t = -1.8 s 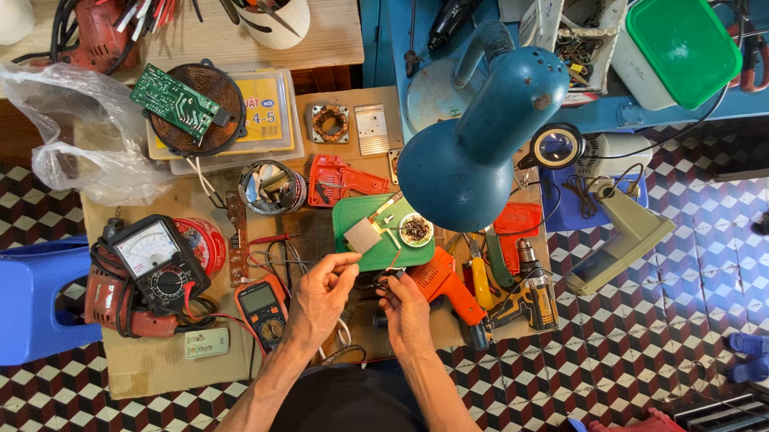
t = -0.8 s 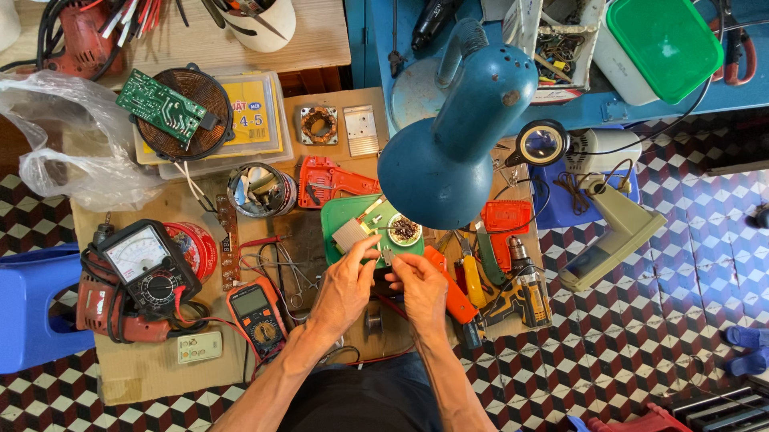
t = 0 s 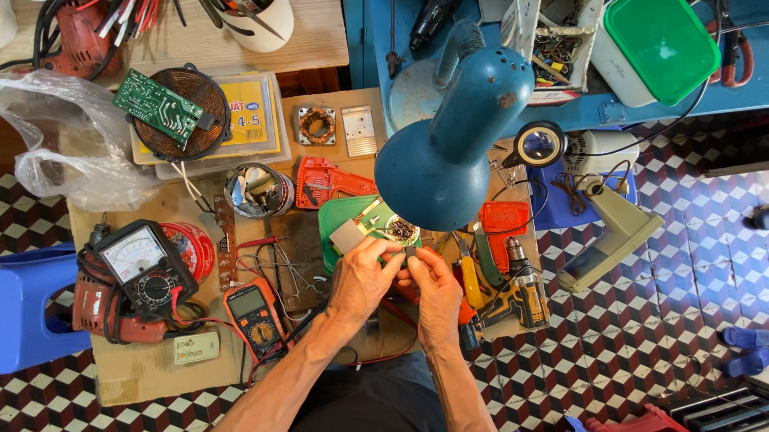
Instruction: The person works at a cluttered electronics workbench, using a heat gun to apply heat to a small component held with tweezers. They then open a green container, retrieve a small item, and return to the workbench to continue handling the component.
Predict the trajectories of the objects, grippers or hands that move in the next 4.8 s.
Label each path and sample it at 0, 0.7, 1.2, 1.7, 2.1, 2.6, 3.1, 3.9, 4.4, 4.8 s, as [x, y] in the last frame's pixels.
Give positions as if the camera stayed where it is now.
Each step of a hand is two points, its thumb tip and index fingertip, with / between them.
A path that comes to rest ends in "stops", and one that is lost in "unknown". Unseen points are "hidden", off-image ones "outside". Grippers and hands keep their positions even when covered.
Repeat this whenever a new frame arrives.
left hand: [401, 257]/[397, 247] [405, 233]/[407, 223] [408, 236]/[407, 234] [406, 235]/[405, 233] [407, 236]/[404, 233] [405, 237]/[403, 235] [405, 238]/[402, 235] [404, 238]/[402, 235] [406, 235]/[402, 233] [407, 232]/[408, 226]
right hand: [415, 263]/[415, 251] [423, 253]/[417, 245] [423, 253]/[417, 246] [423, 251]/[417, 246] [423, 250]/[417, 243] [423, 252]/[413, 244] [424, 251]/[412, 242] [422, 253]/[416, 243] [421, 249]/[415, 237] [413, 249]/[415, 235]

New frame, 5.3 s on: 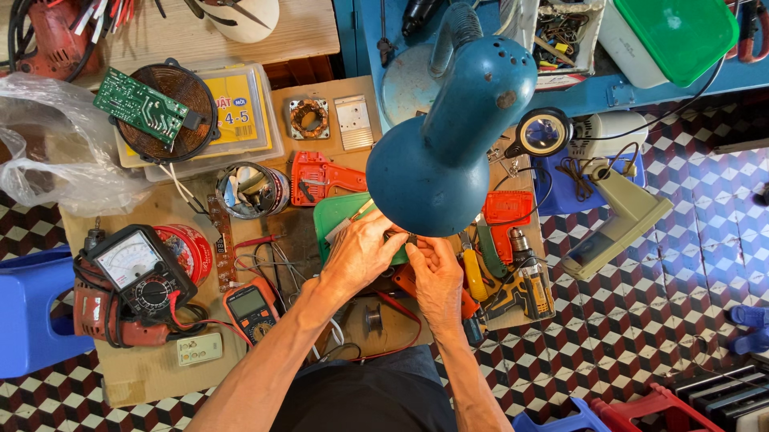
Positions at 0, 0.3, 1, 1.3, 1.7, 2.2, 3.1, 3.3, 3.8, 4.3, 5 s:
yellow utility knife: [473, 274] [473, 274] [473, 274] [473, 274] [473, 274] [469, 264] [413, 301] [415, 302] [421, 302] [426, 302] [435, 299]
left hand: [404, 235]/[406, 227] [403, 236]/[405, 228] [401, 234]/[404, 225] [401, 237]/[402, 222] [403, 240]/[401, 233] [401, 239]/[399, 236] stops
right hand: [410, 247]/[412, 234] [408, 249]/[412, 234] [410, 256]/[419, 243] [437, 261]/[441, 258] [480, 245]/[498, 233] [465, 266]/[475, 253] [412, 252]/[404, 237] [412, 254]/[404, 237] [422, 253]/[406, 237] stops

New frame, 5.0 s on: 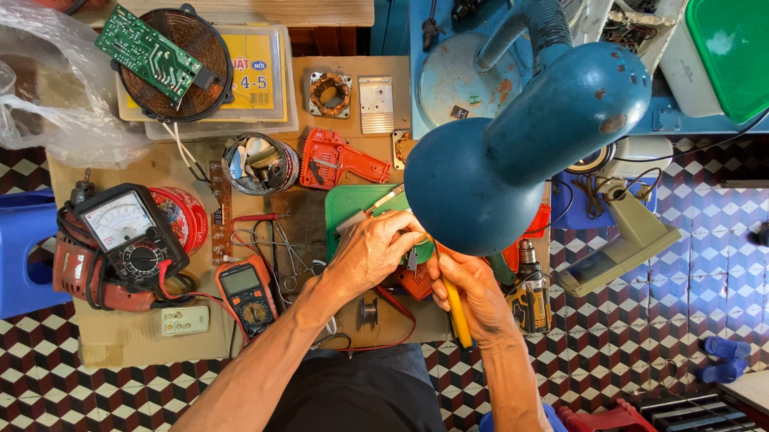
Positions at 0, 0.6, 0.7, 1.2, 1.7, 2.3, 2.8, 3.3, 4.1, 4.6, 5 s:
yellow utility knife: [457, 306] [445, 318] [442, 317] [463, 300] [486, 273] stops
right hand: [445, 257]/[425, 237] [436, 257]/[424, 234] [433, 255]/[423, 234] [469, 247]/[461, 242] [444, 259]/[447, 255] [432, 257]/[440, 244] [425, 253]/[437, 233] stops

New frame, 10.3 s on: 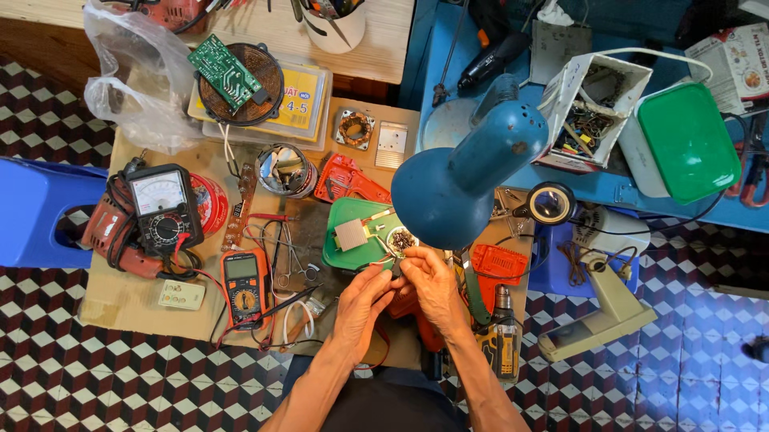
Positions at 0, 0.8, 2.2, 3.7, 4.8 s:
left hand: [382, 276]/[384, 264] [391, 268]/[398, 258] stops

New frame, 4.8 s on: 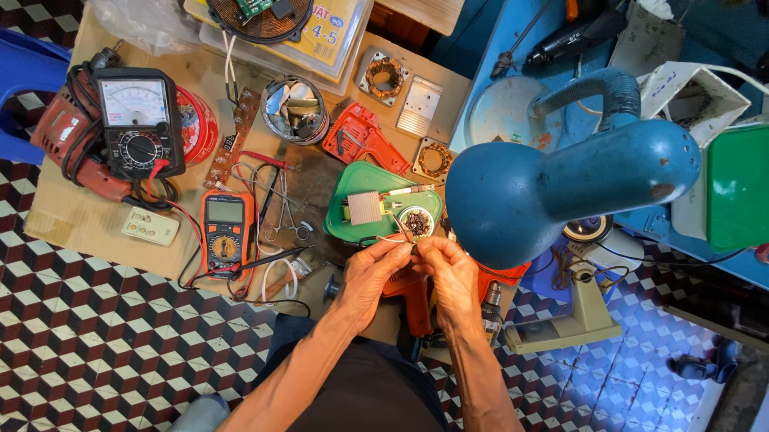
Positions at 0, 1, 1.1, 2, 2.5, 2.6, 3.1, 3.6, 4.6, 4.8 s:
orange soldering gun: [411, 288] [411, 288] [411, 288] [411, 288] [411, 288] [411, 288] [411, 288] [411, 280] [494, 317] [487, 312]
left hand: [403, 250]/[411, 239] [405, 251]/[412, 238] [405, 251]/[412, 238] [409, 259]/[408, 239] [402, 254]/[400, 239] [401, 254]/[399, 239] [401, 254]/[401, 238] [401, 256]/[400, 239] [402, 266]/[399, 249] [402, 266]/[400, 248]
right hand: [425, 243]/[419, 242] [421, 240]/[418, 241] [420, 240]/[425, 235] [420, 237]/[429, 228] [418, 235]/[428, 227] [419, 237]/[428, 227] [425, 236]/[429, 231] [403, 299]/[434, 276] [447, 314]/[458, 304] [439, 311]/[451, 299]

